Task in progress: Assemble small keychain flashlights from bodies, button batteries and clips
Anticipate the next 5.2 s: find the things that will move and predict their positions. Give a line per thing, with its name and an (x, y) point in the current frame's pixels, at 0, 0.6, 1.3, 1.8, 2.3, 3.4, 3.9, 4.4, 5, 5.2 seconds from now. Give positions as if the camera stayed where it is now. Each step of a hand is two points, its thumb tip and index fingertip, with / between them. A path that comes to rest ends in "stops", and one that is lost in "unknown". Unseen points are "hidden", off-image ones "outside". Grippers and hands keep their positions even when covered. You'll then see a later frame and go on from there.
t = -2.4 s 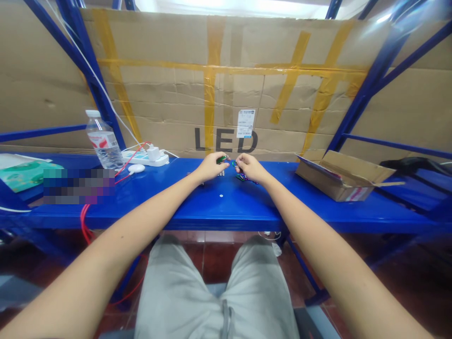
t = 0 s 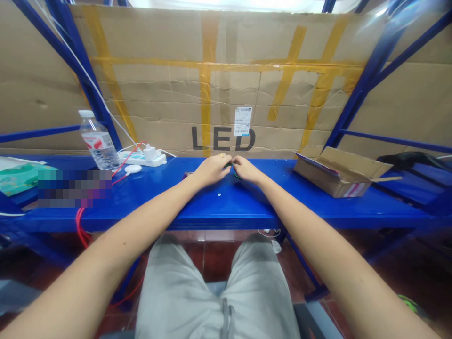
left hand: (228, 167)/(231, 165) (226, 165)/(229, 163) (228, 158)/(226, 160) (207, 135)/(225, 140) (202, 135)/(222, 144) (204, 137)/(224, 146) stops

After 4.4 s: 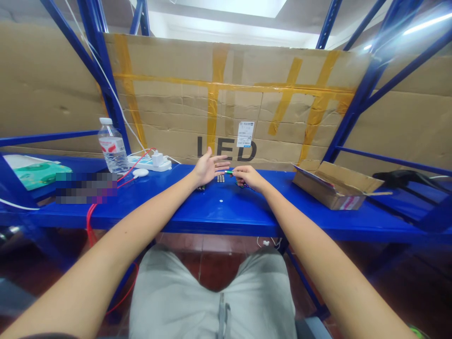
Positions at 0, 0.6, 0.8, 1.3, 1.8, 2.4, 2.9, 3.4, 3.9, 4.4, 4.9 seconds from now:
green keychain flashlight: (229, 172) (234, 172) (234, 171) (233, 170) (229, 169) (216, 171) stops
left hand: (211, 146)/(228, 156) (211, 146)/(229, 156) (211, 146)/(229, 157) (219, 149)/(229, 159) (225, 168)/(225, 166) (214, 174)/(215, 171) (213, 173)/(216, 170) (202, 176)/(207, 175) (204, 180)/(208, 181) (206, 180)/(210, 180) (210, 184)/(213, 185)
right hand: (230, 174)/(234, 176) (232, 172)/(235, 176) (232, 172)/(235, 175) (232, 171)/(235, 175) (233, 174)/(230, 167) (229, 173)/(225, 173) (230, 175)/(226, 171) (235, 167)/(231, 166) (214, 189)/(202, 186) (217, 185)/(209, 188) (220, 188)/(209, 191)

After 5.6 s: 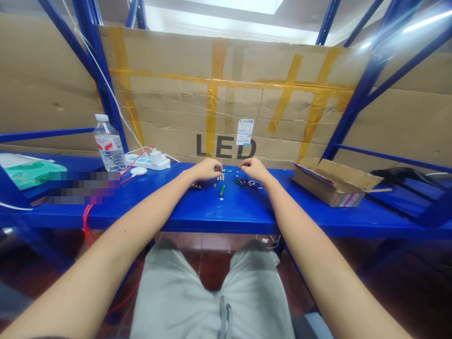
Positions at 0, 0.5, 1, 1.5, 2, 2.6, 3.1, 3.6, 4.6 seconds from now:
green flashlight body: (222, 190) (222, 190) (229, 174) (235, 166) stops
silver button batteries: hidden hidden (219, 176) hidden hidden (221, 179) (219, 177) (231, 167) (231, 166)
left hand: (219, 174)/(221, 175) (223, 182)/(226, 185) (230, 169)/(227, 168) (215, 176)/(224, 179) (214, 180)/(223, 183) (220, 183)/(221, 185) (217, 184)/(217, 184) (230, 169)/(230, 170) (228, 170)/(234, 169)
right hand: (242, 168)/(238, 170) (239, 171)/(234, 172) (231, 173)/(228, 171) (235, 171)/(235, 164) (235, 172)/(233, 165) (236, 175)/(234, 169) stops

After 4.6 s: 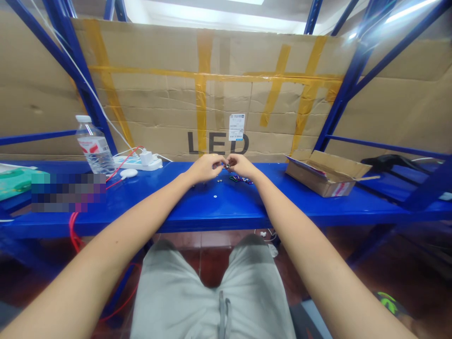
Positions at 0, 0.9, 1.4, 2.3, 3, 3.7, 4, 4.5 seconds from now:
green flashlight body: (226, 165) (226, 168) (225, 175) (225, 170) stops
left hand: (220, 167)/(226, 166) (219, 180)/(218, 181) (215, 182)/(215, 182) (223, 171)/(226, 169) (223, 172)/(225, 173) (219, 181)/(221, 182) (218, 181)/(220, 182) (222, 167)/(224, 168)
right hand: (229, 170)/(227, 166) (226, 173)/(226, 165) (228, 182)/(225, 175) (226, 178)/(223, 172) stops

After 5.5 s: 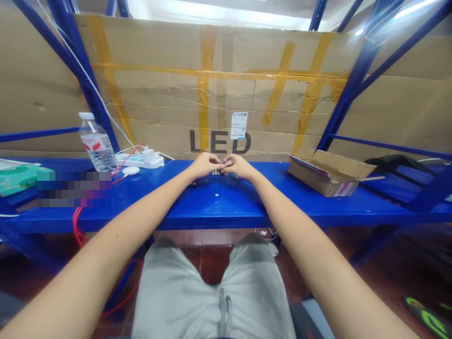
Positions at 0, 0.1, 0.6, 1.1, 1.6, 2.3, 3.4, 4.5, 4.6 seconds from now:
green flashlight body: (221, 165) (219, 163) (205, 156) (215, 158) (218, 162) (219, 165) stops
small flashlight end cap: hidden hidden (208, 180) (222, 158) (223, 163) (224, 166) stops
left hand: (224, 167)/(222, 166) (222, 163)/(220, 164) (206, 150)/(207, 149) (219, 162)/(219, 160) (223, 166)/(222, 164) stops
right hand: (220, 173)/(224, 162) (218, 171)/(223, 162) (207, 181)/(206, 183) (224, 159)/(224, 159) (224, 164)/(224, 164) (225, 167)/(228, 172) stops

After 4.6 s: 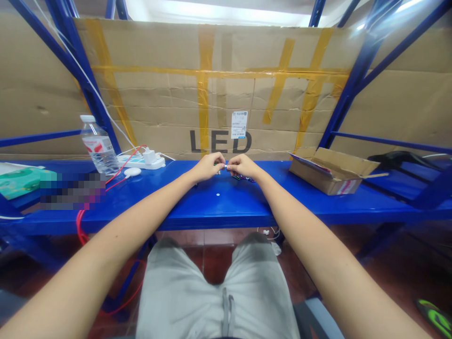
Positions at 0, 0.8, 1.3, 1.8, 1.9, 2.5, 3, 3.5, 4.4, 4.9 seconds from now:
green flashlight body: (222, 166) (223, 167) (222, 167) (224, 165) (225, 164) (222, 164) (225, 164) (211, 157) (218, 162) (216, 162)
metal keychain clip: hidden hidden hidden hidden hidden hidden hidden (234, 174) (225, 164) (224, 164)
left hand: (223, 165)/(224, 165) (224, 167)/(222, 172) (226, 167)/(222, 169) (227, 165)/(225, 168) (227, 164)/(226, 168) (228, 164)/(228, 167) (229, 163)/(229, 168) (216, 158)/(217, 157) (224, 165)/(226, 163) (220, 162)/(224, 160)
right hand: (225, 168)/(231, 173) (227, 168)/(231, 174) (226, 168)/(231, 172) (230, 167)/(231, 169) (230, 167)/(232, 168) (231, 165)/(234, 166) (231, 163)/(236, 164) (233, 179)/(236, 175) (224, 167)/(224, 162) (225, 169)/(222, 165)

